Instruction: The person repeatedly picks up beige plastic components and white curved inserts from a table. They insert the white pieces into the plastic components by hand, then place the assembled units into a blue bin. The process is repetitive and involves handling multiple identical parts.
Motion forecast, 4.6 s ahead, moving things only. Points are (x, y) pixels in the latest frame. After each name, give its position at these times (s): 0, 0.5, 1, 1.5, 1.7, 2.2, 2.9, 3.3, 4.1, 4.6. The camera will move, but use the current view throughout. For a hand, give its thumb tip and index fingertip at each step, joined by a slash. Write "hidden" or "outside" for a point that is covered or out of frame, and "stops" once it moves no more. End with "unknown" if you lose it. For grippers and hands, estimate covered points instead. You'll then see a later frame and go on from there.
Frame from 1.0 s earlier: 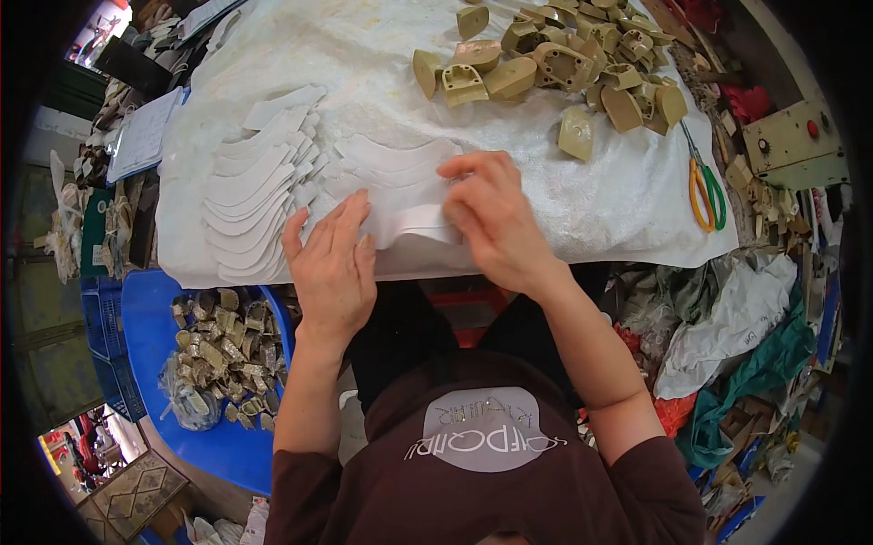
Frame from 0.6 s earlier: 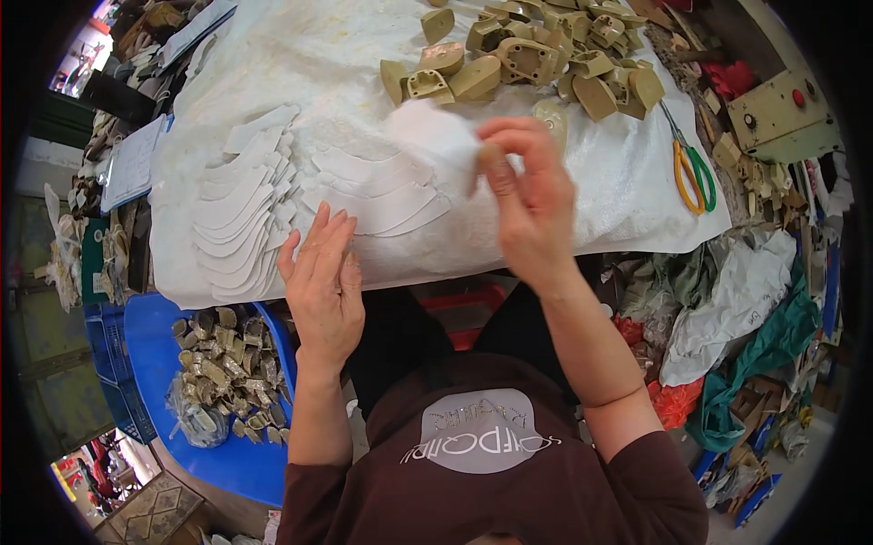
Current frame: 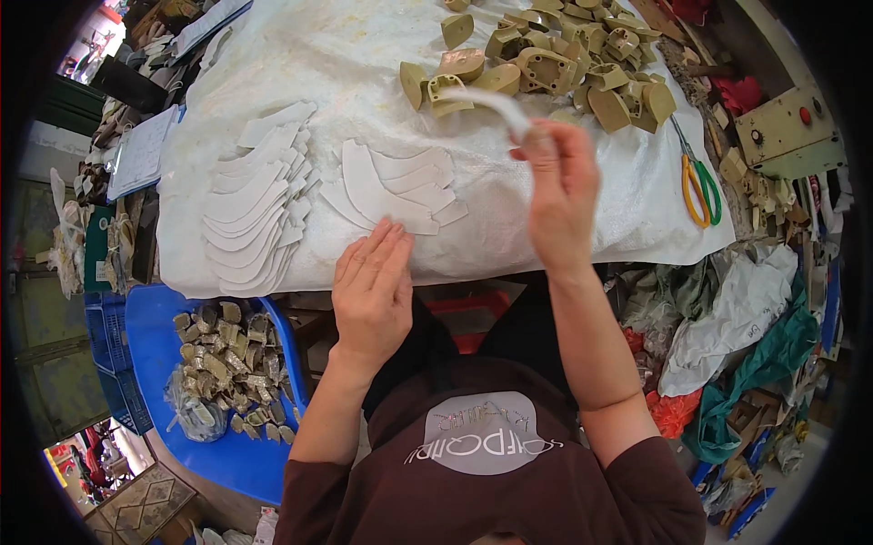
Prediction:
white curved insert: (488, 101) (420, 238) (425, 241) (442, 255) (445, 259) (451, 259) (472, 278) (476, 310) (504, 280) (483, 273)
beige plastic heel block: hidden hidden (612, 176) (496, 289) (498, 288) (483, 267) (487, 276) (484, 311) (483, 301) (476, 290)
left hand: (393, 269)/(406, 235) (417, 229)/(438, 201) (406, 244)/(441, 215) (435, 270)/(471, 242) (441, 278)/(475, 250) (425, 271)/(433, 241) (469, 283)/(464, 261) (490, 305)/(474, 301) (480, 319)/(480, 318) (471, 303)/(464, 305)
right hand: (519, 144)/(516, 139) (549, 170)/(526, 148) (617, 189)/(623, 162) (503, 284)/(526, 269) (502, 285)/(524, 269) (500, 283)/(501, 265) (492, 295)/(493, 271) (490, 320)/(483, 292) (543, 277)/(511, 272) (518, 282)/(488, 265)

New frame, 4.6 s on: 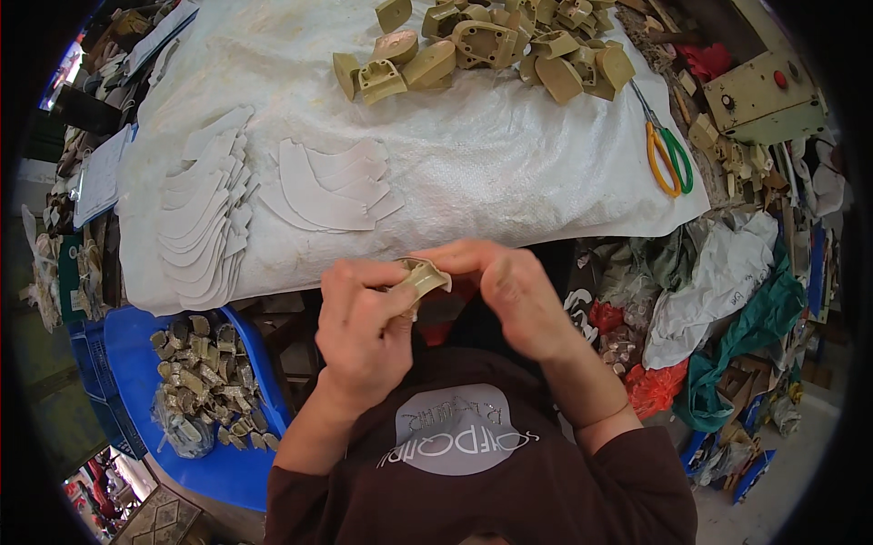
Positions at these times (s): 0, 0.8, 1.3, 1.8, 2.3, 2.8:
white curved insert: (426, 264) (446, 295) (452, 299) (449, 241) (435, 270) (405, 258)
beige plastic heel block: (423, 282) (432, 278) (439, 285) (449, 273) (441, 304) (419, 288)
left hand: (418, 297)/(407, 301) (433, 288)/(410, 275) (449, 289)/(429, 282) (436, 326)/(426, 263) (401, 305)/(420, 228) (394, 280)/(386, 222)
right hand: (462, 271)/(433, 255) (442, 283)/(439, 261) (448, 294)/(455, 272) (455, 309)/(458, 215) (445, 263)/(423, 258) (436, 306)/(404, 253)

